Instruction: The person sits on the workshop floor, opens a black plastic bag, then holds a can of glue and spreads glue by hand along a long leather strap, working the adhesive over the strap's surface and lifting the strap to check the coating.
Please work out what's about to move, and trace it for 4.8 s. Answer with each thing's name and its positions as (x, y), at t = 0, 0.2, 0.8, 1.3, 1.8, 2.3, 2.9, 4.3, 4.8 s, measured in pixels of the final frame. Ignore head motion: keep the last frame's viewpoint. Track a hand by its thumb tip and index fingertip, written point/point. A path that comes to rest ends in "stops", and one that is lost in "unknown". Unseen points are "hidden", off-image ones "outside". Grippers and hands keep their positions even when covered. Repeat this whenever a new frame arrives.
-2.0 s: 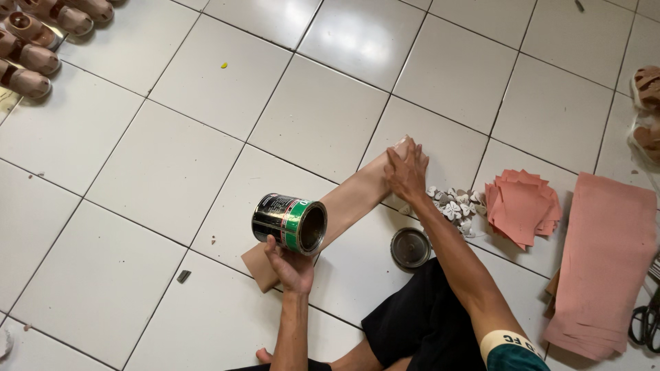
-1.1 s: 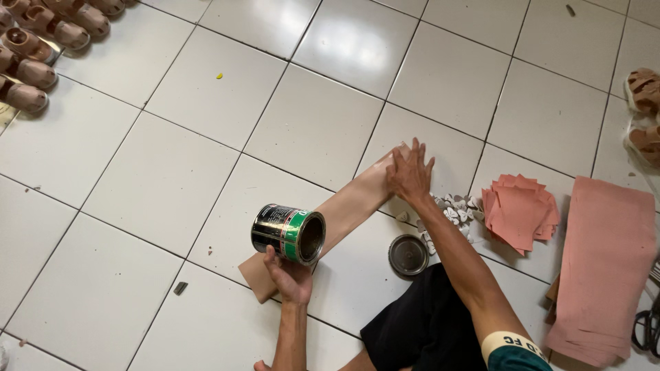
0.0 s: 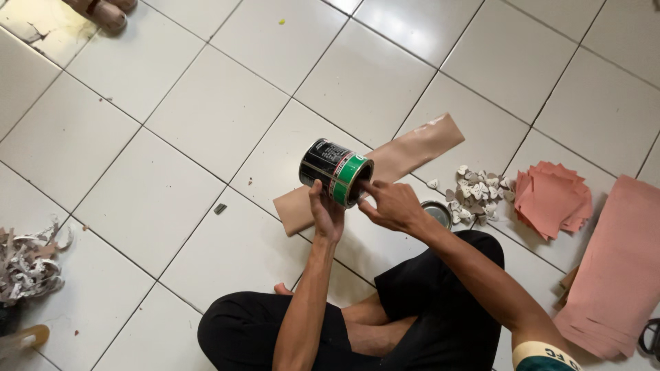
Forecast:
black and green glue can: (336, 172) (337, 172) (326, 172) (320, 174) (322, 176) (324, 175) (323, 176) stops
left hand: (315, 182)/(333, 171) (315, 182)/(334, 170) (306, 183)/(321, 171) (301, 184)/(316, 175) (303, 185)/(318, 174) (305, 185)/(319, 175) (304, 185)/(318, 174) (301, 183)/(317, 173) (298, 184)/(315, 175)
right hand: (363, 205)/(359, 186) (367, 205)/(362, 184) (421, 171)/(418, 155) (411, 150)/(418, 129) (402, 156)/(410, 135) (388, 167)/(392, 145) (425, 136)/(437, 117) (409, 154)/(414, 134) (399, 156)/(402, 137)

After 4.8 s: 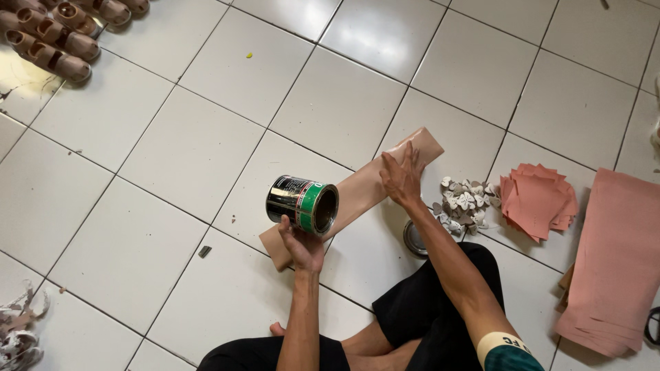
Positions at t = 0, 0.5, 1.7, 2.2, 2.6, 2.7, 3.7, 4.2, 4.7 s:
right hand: (383, 173)/(383, 154) (370, 185)/(371, 163) (349, 234)/(342, 218) (393, 174)/(389, 159) (378, 174)/(378, 157) (377, 175)/(377, 158) (383, 172)/(384, 158) (363, 201)/(360, 178) (342, 238)/(336, 215)

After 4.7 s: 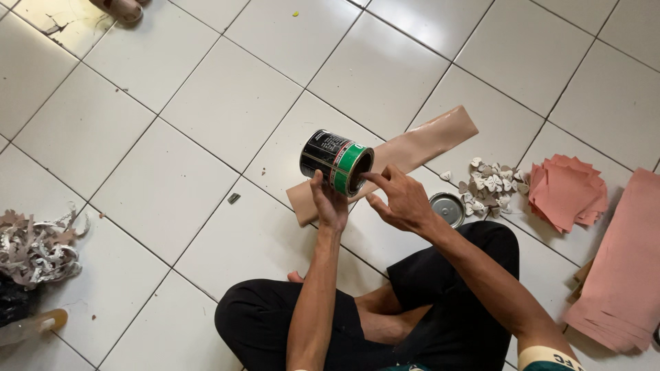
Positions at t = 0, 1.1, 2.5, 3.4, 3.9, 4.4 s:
right hand: (368, 199)/(365, 177) (389, 159)/(397, 139) (359, 193)/(352, 174) (366, 206)/(362, 173) (407, 163)/(401, 148) (386, 162)/(392, 141)

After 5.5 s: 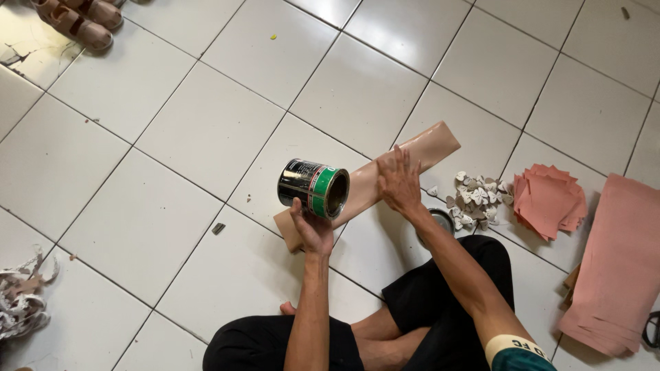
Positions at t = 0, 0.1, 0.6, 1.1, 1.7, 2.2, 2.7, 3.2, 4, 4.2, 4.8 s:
black and green glue can: (313, 189) (313, 189) (316, 187) (320, 185) (307, 187) (309, 187) (309, 187) (310, 186) (313, 188) (314, 187) (298, 180)
left hand: (294, 200)/(309, 185) (294, 201)/(308, 186) (298, 200)/(311, 185) (301, 198)/(315, 185) (290, 200)/(302, 183) (291, 201)/(304, 185) (291, 201)/(303, 183) (292, 200)/(305, 183) (294, 201)/(306, 185) (294, 200)/(310, 185) (277, 194)/(293, 172)
right hand: (383, 175)/(383, 157) (389, 170)/(390, 152) (367, 198)/(360, 180) (357, 217)/(348, 195) (377, 182)/(376, 161) (361, 188)/(365, 166) (349, 198)/(353, 173) (379, 177)/(384, 155) (361, 204)/(354, 181) (344, 216)/(335, 194) (388, 198)/(378, 184)

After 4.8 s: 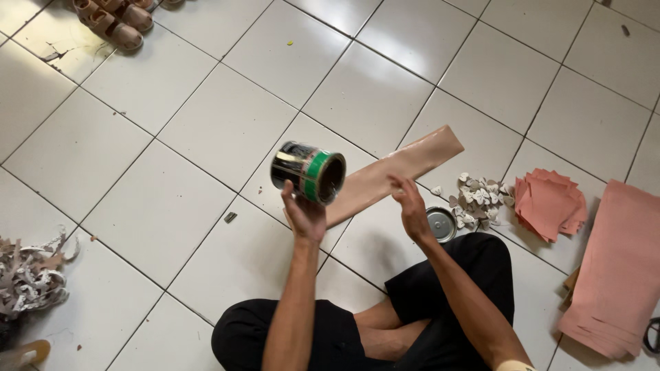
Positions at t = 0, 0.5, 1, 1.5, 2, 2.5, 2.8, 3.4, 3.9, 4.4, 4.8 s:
black and green glue can: (308, 173) (287, 179) (292, 178) (292, 178) (294, 178) (307, 178) (306, 177) (296, 176) stops
left hand: (288, 184)/(304, 166) (261, 190)/(288, 174) (266, 189)/(293, 175) (267, 189)/(292, 175) (270, 189)/(295, 174) (281, 187)/(305, 175) (282, 186)/(304, 173) (272, 187)/(294, 172) stops
right hand: (393, 195)/(384, 182) (360, 189)/(367, 167) (349, 195)/(355, 175) (367, 182)/(376, 161) (360, 185)/(367, 166) (335, 209)/(327, 187) (344, 217)/(338, 204) (363, 189)/(365, 171) (341, 200)/(347, 179) (360, 188)/(368, 168) (351, 196)/(352, 179)

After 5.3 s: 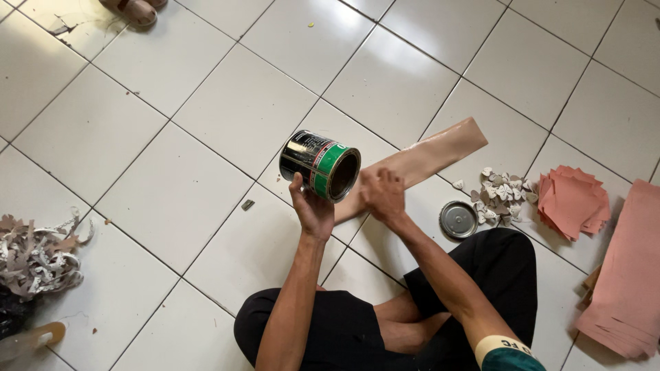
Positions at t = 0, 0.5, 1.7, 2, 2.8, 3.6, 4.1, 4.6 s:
black and green glue can: (320, 166) (320, 166) (314, 163) (315, 164) (314, 163) (306, 163) (302, 163) (399, 195)
left hand: (295, 174)/(316, 160) (296, 174)/(318, 158) (290, 173)/(311, 158) (291, 174)/(311, 159) (289, 175)/(311, 159) (281, 175)/(306, 161) (278, 176)/(304, 161) (333, 195)/(331, 214)
right hand: (364, 187)/(365, 176) (362, 185)/(359, 164) (379, 180)/(380, 163) (374, 178)/(379, 162) (346, 199)/(349, 176) (333, 215)/(337, 193) (334, 205)/(350, 174) (392, 230)/(447, 169)

